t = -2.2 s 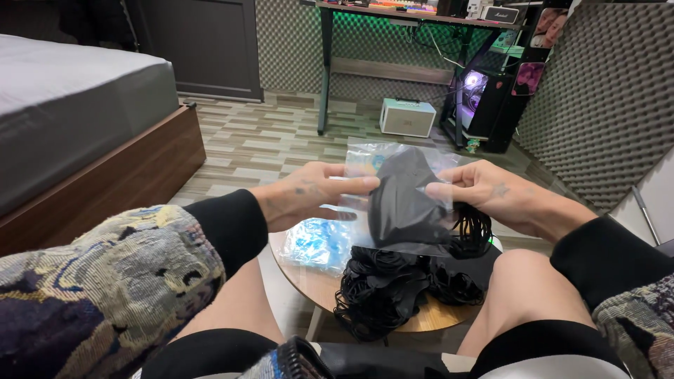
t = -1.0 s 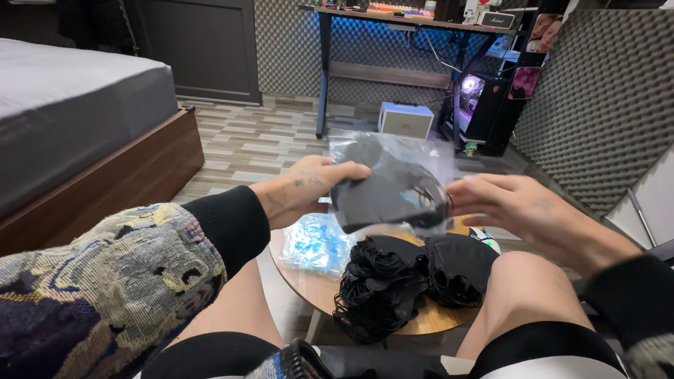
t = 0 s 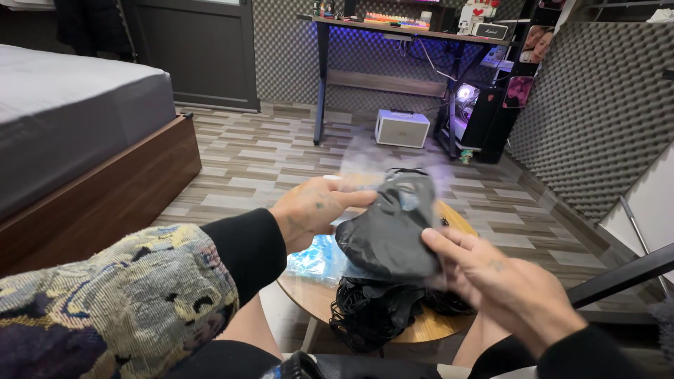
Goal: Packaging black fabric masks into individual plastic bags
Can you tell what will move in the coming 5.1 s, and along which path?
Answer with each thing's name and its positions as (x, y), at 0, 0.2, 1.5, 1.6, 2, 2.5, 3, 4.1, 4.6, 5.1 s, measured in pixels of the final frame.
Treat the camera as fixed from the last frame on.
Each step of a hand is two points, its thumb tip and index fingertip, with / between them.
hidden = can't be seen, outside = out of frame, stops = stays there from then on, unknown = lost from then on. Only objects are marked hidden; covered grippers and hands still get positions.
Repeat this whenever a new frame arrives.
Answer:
clear plastic bag of black masks: (392, 219) (388, 222) (390, 204) stops
pile of black fabric masks: (376, 307) (376, 307) (376, 307) (376, 307) (376, 307) (376, 307) (376, 307) (371, 272) (374, 277) (369, 279)
left hand: (377, 194)/(382, 204) (365, 202)/(368, 203) (327, 152)/(323, 164) (327, 153)/(323, 165) (324, 156)/(324, 167) (323, 164)/(320, 173) (320, 186)/(292, 212) (374, 340)/(373, 331) (385, 339)/(377, 316) (382, 336)/(373, 314)
right hand: (425, 237)/(412, 235) (428, 243)/(414, 252) unknown

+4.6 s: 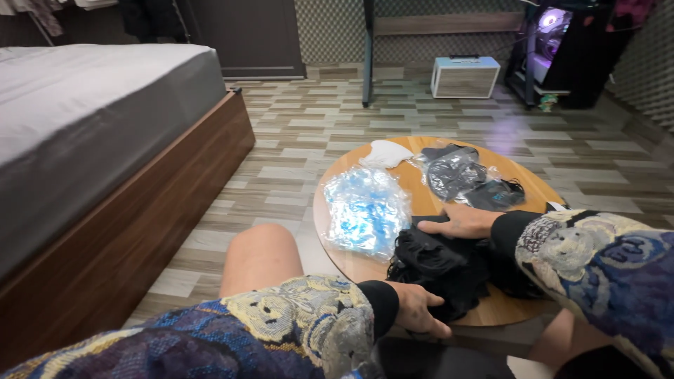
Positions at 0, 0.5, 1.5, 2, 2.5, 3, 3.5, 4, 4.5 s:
pile of black fabric masks: (440, 268) (435, 270) (432, 277) (436, 276) (437, 318) stops
black fabric mask stack: hidden hidden hidden hidden (449, 256) (446, 257) (480, 230) (461, 262) (413, 252)
left hand: (453, 332)/(442, 300) (449, 327)/(437, 297) (447, 316)/(439, 300) (444, 314)/(432, 304) (402, 255)/(390, 264) (397, 231)/(405, 233) (402, 213)/(399, 207) (446, 198)/(425, 197) (408, 218)/(406, 223)
right hand: (418, 225)/(441, 222) (417, 232)/(437, 222) (422, 240)/(432, 228) (435, 236)/(444, 218) (476, 237)/(491, 228) (477, 253)/(487, 243) (514, 207)/(513, 201) (484, 205)/(478, 199) (473, 221)/(476, 219)

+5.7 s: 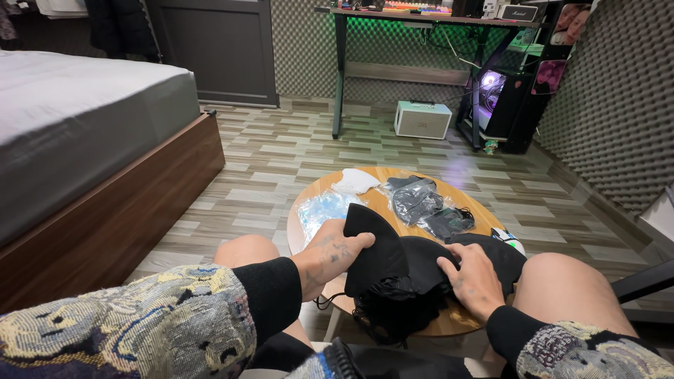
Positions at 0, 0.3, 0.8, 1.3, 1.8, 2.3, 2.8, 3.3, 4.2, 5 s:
black fabric mask stack: (374, 246) (372, 245) (377, 232) (395, 242) (401, 243) (402, 247) (400, 249) (383, 241) (374, 237) (381, 232)
black fabric mask: (423, 264) (429, 251) (416, 275) hidden hidden hidden hidden hidden hidden hidden
black fabric mask: hidden hidden hidden hidden hidden hidden hidden (411, 276) (433, 249) (406, 247)
left hand: (371, 238)/(380, 243) (374, 237)/(373, 241) (374, 201)/(370, 221) (389, 224)/(394, 228) (386, 214)/(391, 210) (382, 194)/(391, 194) (410, 230)/(406, 247) (370, 227)/(379, 239) (365, 222)/(360, 233) (399, 223)/(397, 248)
right hand: (441, 260)/(444, 250) (454, 238)/(450, 233) (443, 247)/(438, 253) (419, 219)/(417, 221) (423, 223)/(414, 223) (425, 231)/(415, 232) (415, 225)/(407, 228) (418, 274)/(423, 256) (464, 234)/(462, 230) (417, 225)/(423, 225)

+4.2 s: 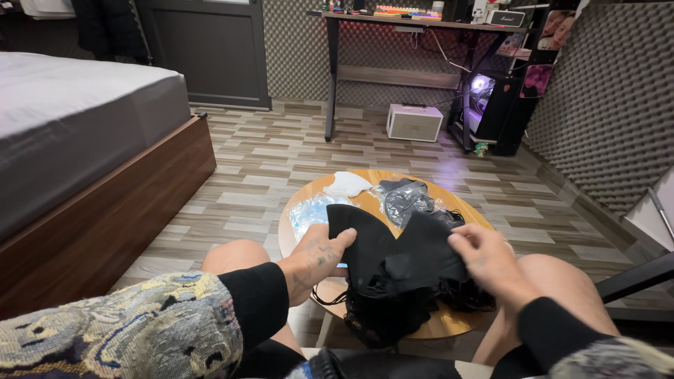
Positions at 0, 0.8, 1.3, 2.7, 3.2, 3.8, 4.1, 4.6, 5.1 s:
black fabric mask stack: (362, 244) (368, 240) (390, 252) (394, 256) (399, 256) (373, 242) stops
black fabric mask: (424, 253) (396, 252) hidden hidden hidden hidden hidden hidden hidden
black fabric mask: hidden hidden hidden hidden hidden (400, 277) (400, 277) (405, 275) (418, 263)
left hand: (355, 227)/(351, 238) (389, 229)/(387, 253) (385, 216)/(390, 245) (368, 202)/(379, 203) (398, 238)/(399, 261) (360, 231)/(365, 245) stops
right hand: (454, 237)/(452, 233) (407, 230)/(414, 229) (403, 221)/(401, 220) (402, 221)/(389, 233) (405, 224)/(398, 234) (406, 279)/(412, 260) (408, 284)/(416, 269) (416, 284)/(427, 257) (432, 252)/(432, 243)

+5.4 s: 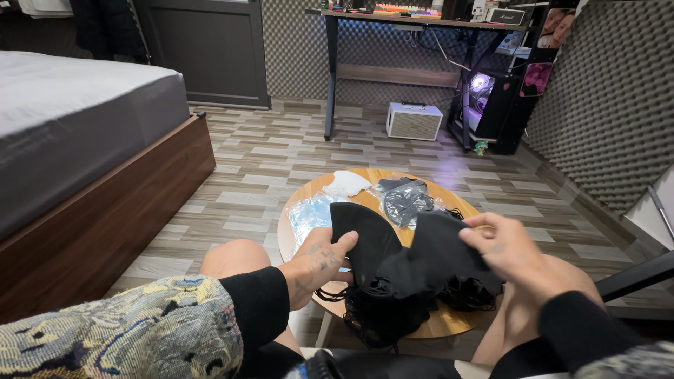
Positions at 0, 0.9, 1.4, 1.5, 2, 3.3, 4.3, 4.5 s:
black fabric mask stack: (365, 241) (375, 244) (394, 249) (394, 250) (391, 252) (363, 234) (344, 214) (359, 230)
black fabric mask: (440, 251) (393, 252) hidden hidden hidden hidden hidden hidden
black fabric mask: hidden hidden hidden hidden hidden (403, 274) (386, 261) (379, 240)
left hand: (358, 231)/(358, 242) (380, 211)/(389, 246) (381, 209)/(379, 237) (373, 197)/(372, 211) (368, 200)/(372, 203) (355, 227)/(364, 234) (353, 213)/(350, 222) (368, 224)/(365, 232)
right hand: (466, 234)/(463, 225) (404, 220)/(408, 221) (407, 214)/(397, 225) (410, 216)/(398, 228) (404, 228)/(392, 239) (415, 280)/(432, 263) (410, 236)/(408, 239) (397, 221)/(397, 223)

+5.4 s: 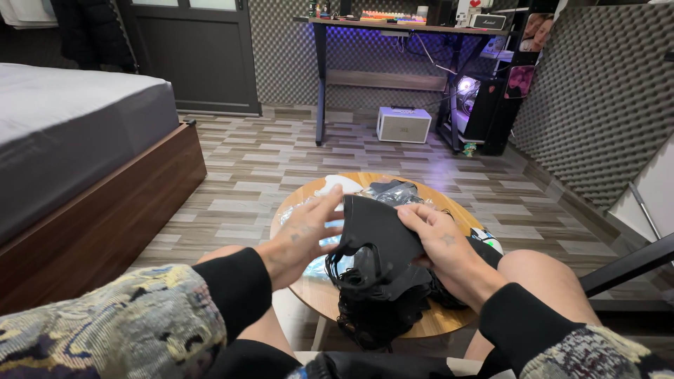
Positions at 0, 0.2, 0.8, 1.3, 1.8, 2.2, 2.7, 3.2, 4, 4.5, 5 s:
black fabric mask stack: (379, 236) (381, 245) (380, 246) (364, 237) (361, 236) (360, 237) (356, 235) (345, 226) (362, 233) (378, 240) (380, 247)
black fabric mask: hidden hidden hidden (396, 277) (396, 277) (400, 273) (408, 264) (449, 248) (381, 243) hidden hidden
left hand: (347, 182)/(354, 200) (351, 190)/(358, 195) (391, 231)/(388, 253) (360, 229)/(365, 241) (357, 228)/(351, 242) (356, 227)/(347, 241) (354, 226)/(349, 241) (348, 218)/(343, 234) (382, 225)/(382, 252) (376, 214)/(379, 242) (352, 196)/(362, 198)
right hand: (400, 212)/(390, 216) (395, 218)/(383, 224) (391, 210)/(380, 217) (408, 273)/(409, 258) (410, 283)/(423, 262) (418, 274)/(428, 261) (431, 248)/(427, 242) (464, 221)/(462, 225) (391, 223)/(398, 225) (396, 212)/(391, 217) (401, 219)/(408, 242)

